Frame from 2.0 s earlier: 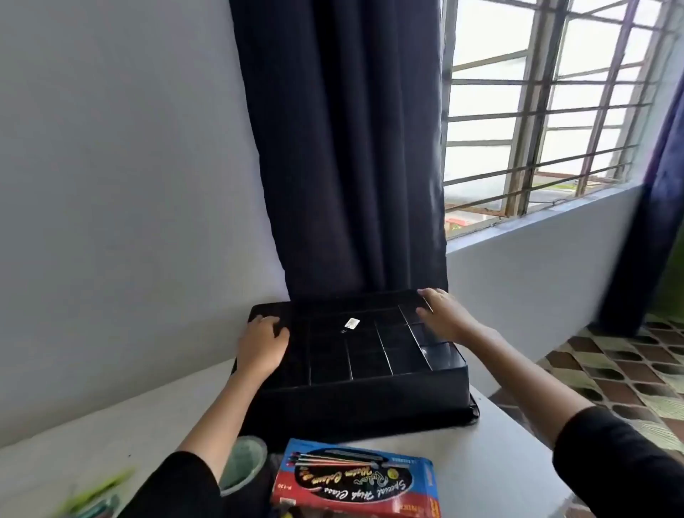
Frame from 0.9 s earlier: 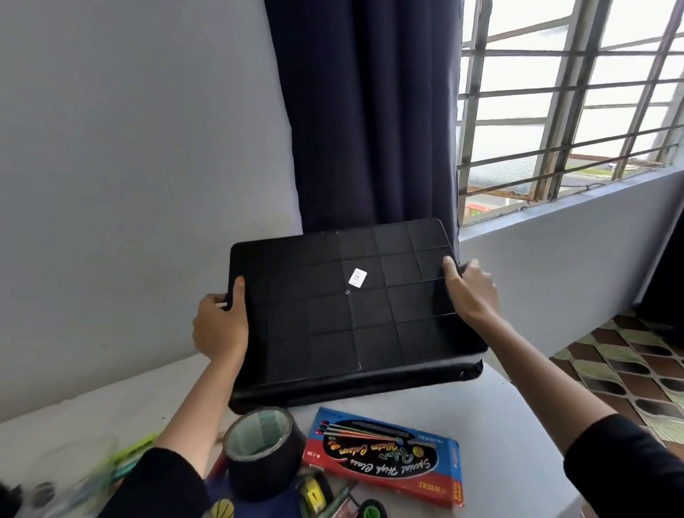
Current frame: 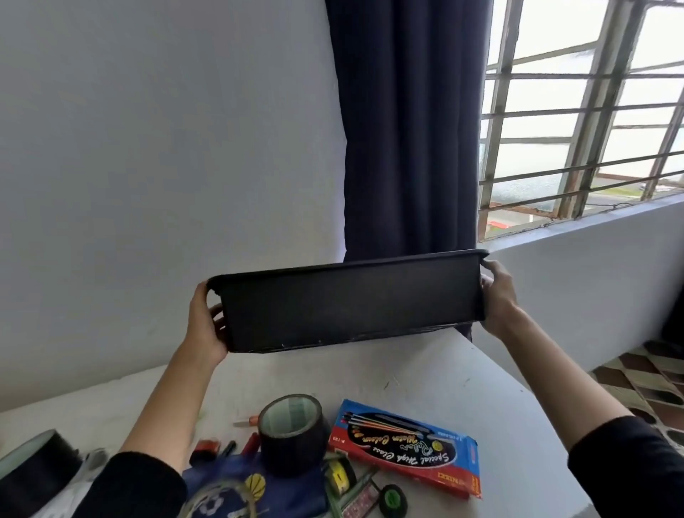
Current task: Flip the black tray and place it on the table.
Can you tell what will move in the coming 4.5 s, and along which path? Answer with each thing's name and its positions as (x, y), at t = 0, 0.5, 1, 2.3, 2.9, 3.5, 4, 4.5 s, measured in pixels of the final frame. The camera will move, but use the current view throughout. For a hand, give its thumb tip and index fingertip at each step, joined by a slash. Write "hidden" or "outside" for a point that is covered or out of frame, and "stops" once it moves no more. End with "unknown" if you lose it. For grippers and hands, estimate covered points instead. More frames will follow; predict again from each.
black plastic tray: (351, 302) (333, 339) (335, 337) (359, 343) (356, 343) (290, 352) (278, 349) (280, 347)
left hand: (221, 278)/(238, 297) (222, 337)/(222, 337) (211, 325)/(193, 324) (303, 394)/(301, 378) (272, 388)/(267, 394) (208, 417)/(192, 424) (208, 417)/(182, 423) (211, 413)/(204, 410)
right hand: (479, 260)/(462, 278) (445, 310)/(440, 306) (359, 344)/(351, 334) (379, 386)/(360, 375) (388, 393)/(406, 391) (357, 398)/(345, 383) (342, 378)/(357, 368) (336, 366)/(325, 359)

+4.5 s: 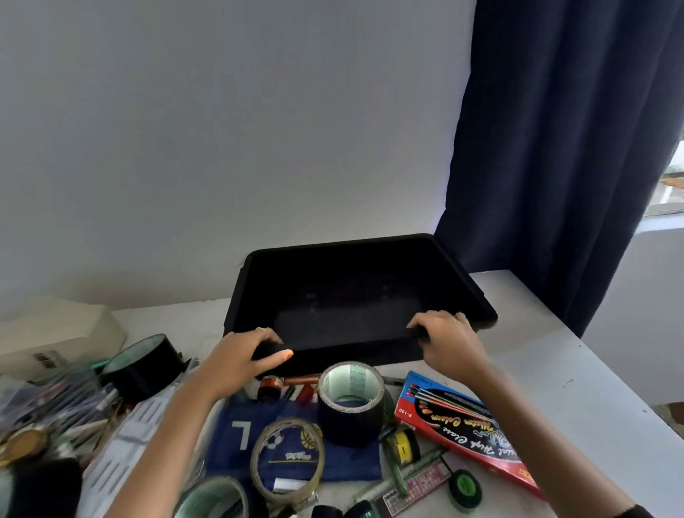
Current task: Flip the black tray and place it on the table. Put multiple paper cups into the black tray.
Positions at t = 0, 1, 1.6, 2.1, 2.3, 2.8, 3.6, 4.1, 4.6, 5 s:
black tape roll: (351, 402) (340, 387) (289, 284) (279, 289) stops
black tape roll: (142, 367) (142, 367) (142, 367) (142, 367) (142, 367) (142, 367) (141, 366) (244, 250) (329, 276) (326, 284)
left hand: (292, 352)/(285, 347) (261, 390)/(272, 380) (243, 286)/(241, 272) (245, 291)/(237, 275) (245, 291)/(237, 274) (224, 278)/(224, 268) (3, 370)/(26, 357) (163, 290)/(177, 280) (241, 286)/(240, 279) (241, 287)/(240, 277)
right hand: (417, 334)/(406, 323) (342, 415)/(333, 389) (284, 309)/(280, 291) (285, 302)/(283, 284) (283, 305)/(299, 267) (283, 300)/(296, 258) (113, 382)/(161, 336) (222, 261)/(263, 228) (310, 286)/(346, 262) (310, 292)/(347, 271)

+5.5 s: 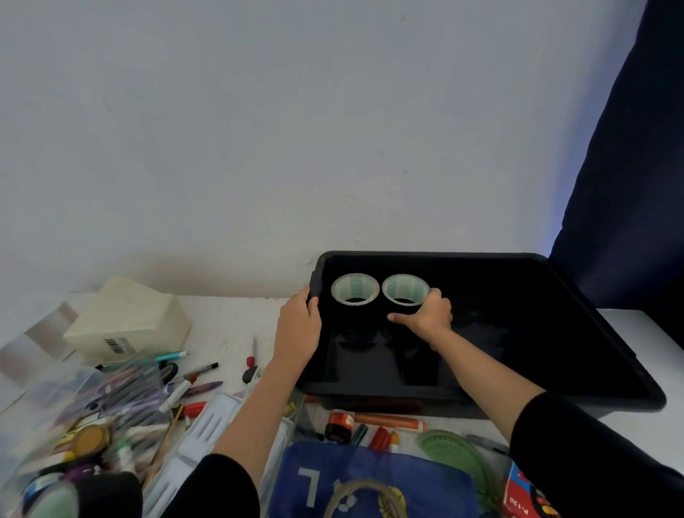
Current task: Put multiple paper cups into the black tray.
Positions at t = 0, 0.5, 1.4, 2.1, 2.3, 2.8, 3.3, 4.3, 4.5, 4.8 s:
black tape roll: (88, 498) (88, 498) (104, 504) (112, 453) (185, 374) (348, 318) (360, 336) (358, 337) (349, 336) (349, 336)
black tape roll: outside outside outside (230, 486) (291, 414) (436, 326) (412, 334) (406, 337) (412, 335) (412, 335)
left hand: (312, 296)/(307, 281) (258, 379)/(266, 359) outside (17, 516)/outside (112, 416)/(114, 416) (323, 318)/(318, 329) (329, 326)/(337, 322) (334, 310)/(337, 302) (289, 311)/(294, 302) (114, 399)/(127, 392)
right hand: (388, 316)/(427, 297) (373, 332)/(358, 321) outside (246, 452)/(231, 428) (325, 393)/(313, 362) (465, 316)/(459, 300) (437, 319)/(427, 309) (413, 307)/(416, 290) (358, 298)/(347, 294) (178, 391)/(148, 408)

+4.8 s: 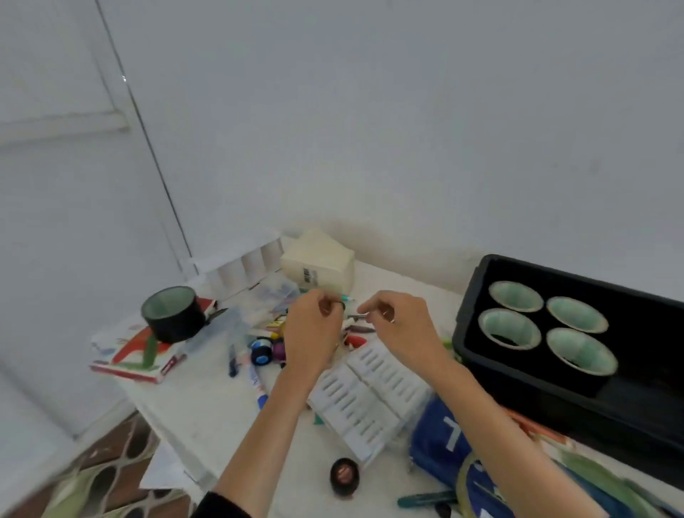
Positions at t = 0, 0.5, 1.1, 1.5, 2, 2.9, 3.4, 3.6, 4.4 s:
black tape roll: (173, 314) (182, 314) (236, 282) (368, 342) (453, 397) (683, 301) (664, 349) (660, 347) (645, 343)
thin yellowish clear tape roll: (492, 487) (492, 487) (492, 487) (492, 487) (505, 490) outside (683, 429) (636, 405) (633, 405)
left hand: (333, 303)/(339, 302) (145, 306)/(127, 308) (197, 279)/(200, 291) (336, 327)/(330, 347) (417, 376)/(412, 393) (648, 284)/(644, 306) (647, 332)/(641, 339) (633, 332)/(633, 336) (634, 318)/(624, 314)
right hand: (377, 313)/(358, 315) (225, 330)/(209, 335) (285, 330)/(266, 329) (461, 418)/(458, 403) (555, 500)/(558, 497) outside outside (666, 400)/(678, 395) (664, 374)/(678, 356)

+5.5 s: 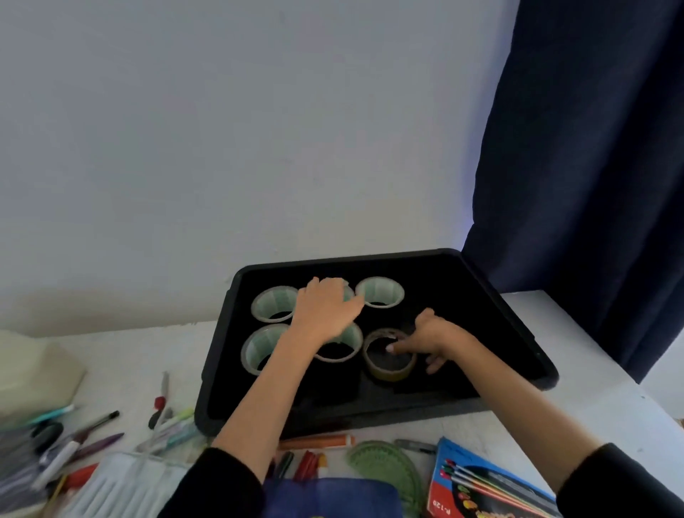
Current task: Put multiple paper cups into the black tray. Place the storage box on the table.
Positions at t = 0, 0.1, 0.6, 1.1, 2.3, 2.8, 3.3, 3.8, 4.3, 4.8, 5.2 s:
cream three-compartment storage box: (37, 374) (37, 374) (37, 374) (37, 374) (51, 331) (145, 287) (195, 301) (218, 306) (221, 305) (205, 303) (210, 308)
left hand: (363, 293)/(347, 284) (367, 352)/(338, 304) (364, 345)/(332, 306) (164, 312)/(183, 310) outside (38, 267)/(81, 276) (150, 334)/(154, 302) (170, 331)/(182, 312) (164, 321)/(180, 307) (104, 320)/(129, 315) outside
right hand: (388, 350)/(425, 313) (379, 373)/(412, 331) (370, 362)/(398, 332) (210, 334)/(197, 326) (75, 309)/(89, 318) (153, 309)/(146, 311) (175, 319)/(180, 295) (190, 352)/(205, 334) (196, 349)/(211, 342) (147, 343)/(171, 328) outside

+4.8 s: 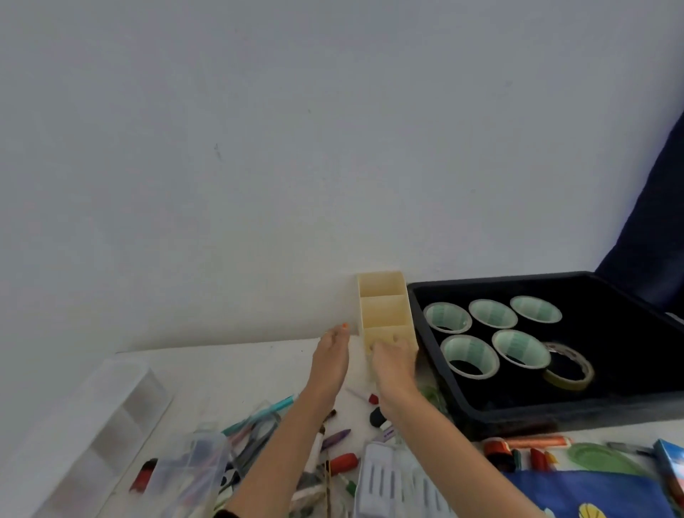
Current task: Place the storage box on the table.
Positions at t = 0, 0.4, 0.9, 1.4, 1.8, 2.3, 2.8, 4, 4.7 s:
translucent white compartment organizer: (91, 433) (91, 433) (95, 438) (144, 367) (231, 287) (330, 299) (340, 299) (343, 305) (343, 305)
left hand: (345, 324)/(345, 322) (206, 356)/(212, 338) (120, 428)/(52, 410) (138, 355)/(88, 340) (199, 301)/(179, 274) (305, 314)/(310, 306) (320, 315)/(325, 313) (371, 380)/(369, 360) outside
right hand: (377, 346)/(381, 335) (255, 360)/(248, 351) (173, 406)/(162, 406) (171, 348)/(150, 361) (255, 297)/(231, 286) (350, 314)/(343, 297) (359, 319)/(370, 310) (426, 368)/(417, 361) outside

